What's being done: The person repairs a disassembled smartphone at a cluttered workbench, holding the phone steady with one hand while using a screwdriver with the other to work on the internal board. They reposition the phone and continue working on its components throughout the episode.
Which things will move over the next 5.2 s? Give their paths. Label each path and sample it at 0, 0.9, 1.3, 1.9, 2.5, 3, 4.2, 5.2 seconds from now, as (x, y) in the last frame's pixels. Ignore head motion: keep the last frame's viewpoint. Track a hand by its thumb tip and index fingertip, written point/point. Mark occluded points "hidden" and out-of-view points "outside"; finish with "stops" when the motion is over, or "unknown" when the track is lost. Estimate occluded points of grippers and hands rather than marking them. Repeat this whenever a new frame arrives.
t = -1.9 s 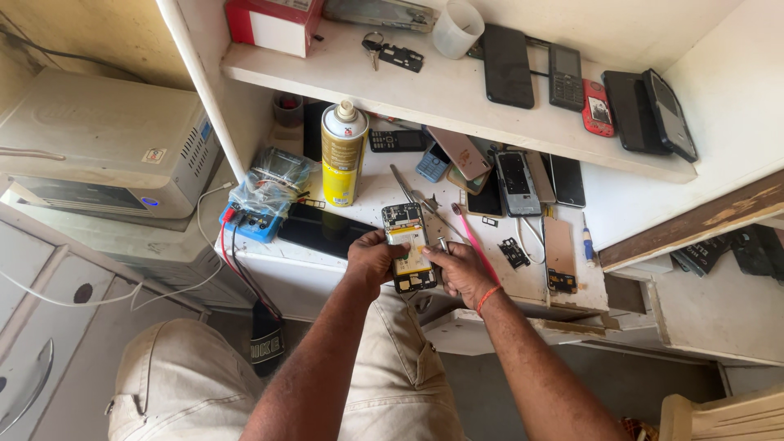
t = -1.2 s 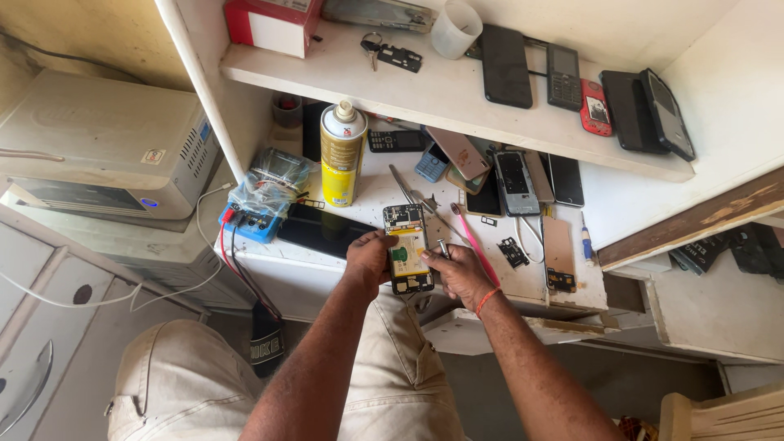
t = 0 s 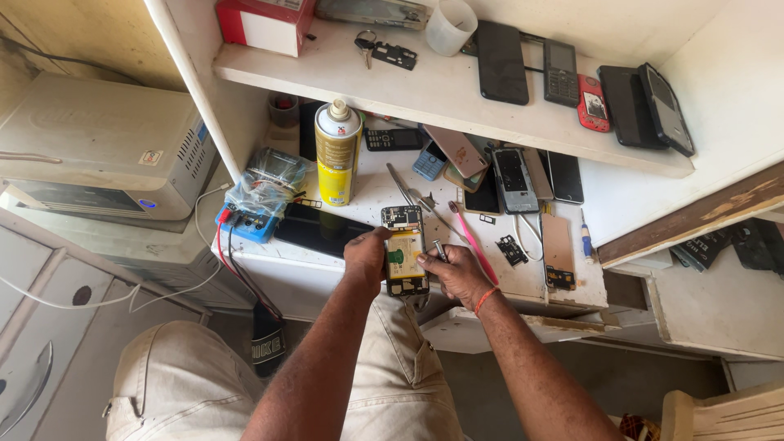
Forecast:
left hand: (388, 231)/(389, 234) (391, 232)/(393, 234) (390, 231)/(392, 233) (389, 232)/(391, 234) (397, 233)/(390, 237) (402, 238)/(396, 242) (407, 251)/(404, 241) (408, 250)/(406, 240)
right hand: (420, 257)/(424, 265) (420, 259)/(424, 267) (420, 258)/(424, 268) (420, 259)/(425, 268) (419, 259)/(424, 268) (422, 246)/(422, 261) stops

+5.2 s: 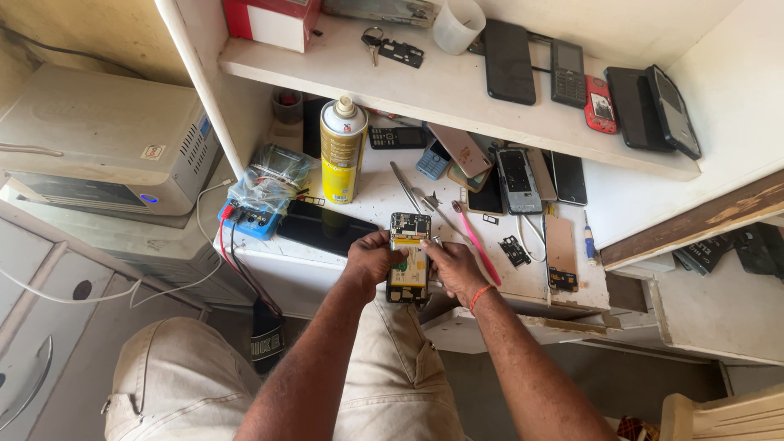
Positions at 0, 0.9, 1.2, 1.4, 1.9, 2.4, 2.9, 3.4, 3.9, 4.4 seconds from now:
opened smartphone with yellow-edged battery: (409, 257) (409, 257) (409, 257) (409, 258) (409, 257) (410, 257) (409, 258) (409, 258) (405, 249) (410, 239)
left hand: (410, 249)/(408, 239) (408, 249)/(406, 239) (409, 250)/(407, 239) (410, 249)/(408, 238) (409, 249)/(407, 240) (408, 251)/(406, 241) (408, 250)/(408, 239) (406, 249)/(408, 237) (399, 237)/(399, 228) (409, 253)/(410, 238)
right hand: (424, 242)/(427, 264) (429, 240)/(427, 258) (418, 247)/(424, 261) (420, 240)/(429, 262) (428, 234)/(425, 254) (425, 239)/(428, 261) (423, 242)/(430, 265) (422, 237)/(428, 263) (423, 261)/(426, 265) (426, 260)/(427, 257)

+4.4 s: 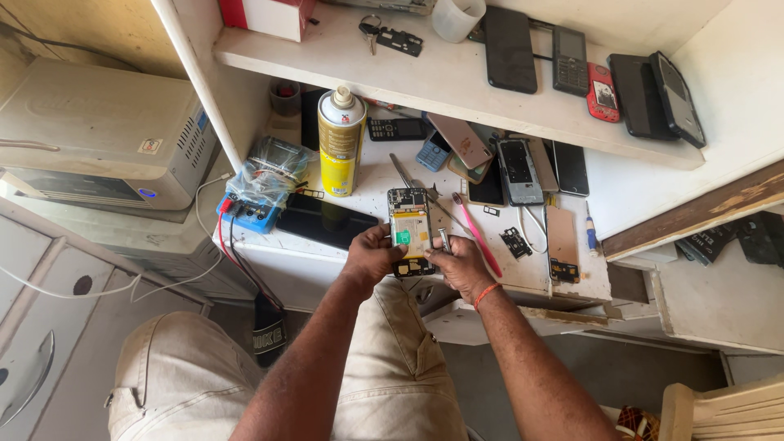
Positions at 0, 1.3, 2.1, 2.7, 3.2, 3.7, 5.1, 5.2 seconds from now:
opened smartphone with yellow-edged battery: (410, 232) (410, 239) (407, 242) (407, 242) (407, 243) (405, 245) (429, 226) (446, 214)
small silver screwdriver: (445, 241) (446, 244) (444, 246) (444, 245) (444, 246) (441, 250) (464, 228) (484, 219)
left hand: (410, 246)/(410, 231) (392, 222)/(397, 227) (391, 225)/(393, 227) (394, 225)/(394, 229) (395, 226)/(393, 231) (404, 230)/(398, 229) (400, 211)/(403, 233) (390, 217)/(393, 233)
right hand: (427, 253)/(428, 250) (427, 252)/(428, 255) (426, 254)/(428, 258) (426, 255)/(427, 258) (426, 256)/(428, 259) (424, 260)/(421, 260) (450, 236)/(450, 237) (465, 224)/(464, 227)

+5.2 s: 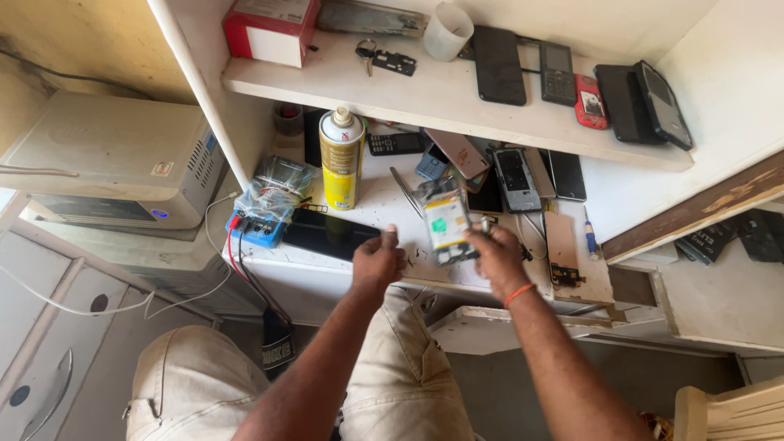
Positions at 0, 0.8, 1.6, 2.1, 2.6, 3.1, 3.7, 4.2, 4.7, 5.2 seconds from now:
opened smartphone with yellow-edged battery: (447, 223) (406, 246) stops
small silver screwdriver: (485, 227) (440, 256) (459, 252) (452, 264) (452, 268) (454, 267) (546, 271) (540, 259) (534, 250) (529, 254)
black motherboard cover plate: (524, 251) (524, 251) (524, 251) (524, 251) (524, 251) (524, 251) (524, 251) (510, 248) stops
left hand: (392, 228)/(396, 244) (412, 294)/(403, 264) (405, 259)/(392, 235) (397, 263)/(382, 230) (396, 261)/(377, 234) (399, 265)/(375, 243) stops
right hand: (466, 232)/(466, 235) (426, 258)/(434, 261) (451, 258)/(462, 264) (449, 259)/(454, 259) (448, 263)/(451, 262) (449, 261)/(454, 261) (522, 276)/(539, 277) (517, 267)/(536, 262) (517, 265)/(533, 255) (517, 256)/(525, 250)

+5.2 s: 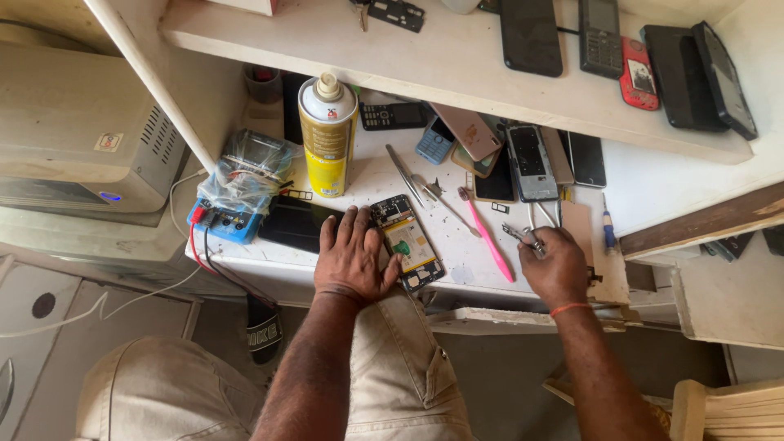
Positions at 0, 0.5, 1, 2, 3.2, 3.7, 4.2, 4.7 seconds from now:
small silver screwdriver: (535, 244) (521, 202) (418, 186) (416, 205) (402, 214) (398, 214) (406, 216) (406, 216)
black motherboard cover plate: (519, 235) (476, 210) (393, 213) (391, 213) (388, 214) (387, 216) (390, 221) (389, 223)
right hand: (522, 246)/(531, 239) (496, 214)/(493, 204) (407, 197)/(407, 200) (403, 215)/(407, 198) (398, 223)/(390, 207) (399, 226)/(386, 209) (409, 229)/(395, 211) (409, 227)/(394, 214)

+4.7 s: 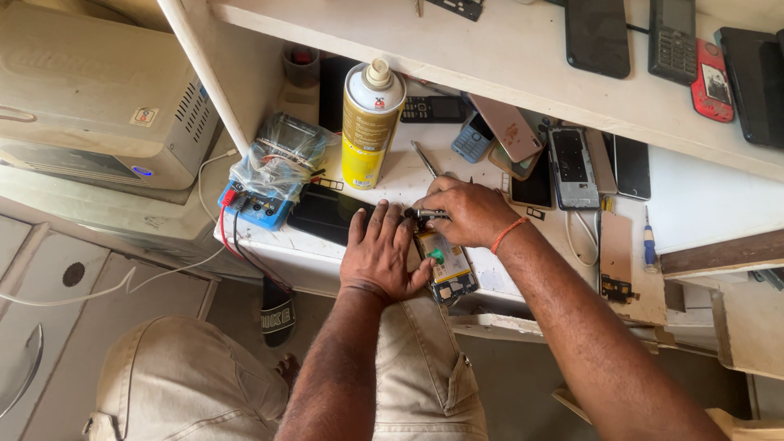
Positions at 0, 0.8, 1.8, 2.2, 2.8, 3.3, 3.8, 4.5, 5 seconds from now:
small silver screwdriver: (432, 214) (434, 214) (433, 215) (442, 210) (443, 226) (391, 203) (402, 203) (451, 179) (422, 169)
right hand: (434, 226)/(420, 211) (438, 228)/(423, 210) (445, 224)/(431, 214) (438, 230)/(434, 206) (447, 236)/(442, 221) (403, 206)/(378, 193) (416, 206)/(392, 194) (432, 174)/(420, 164) (407, 171)/(405, 165)

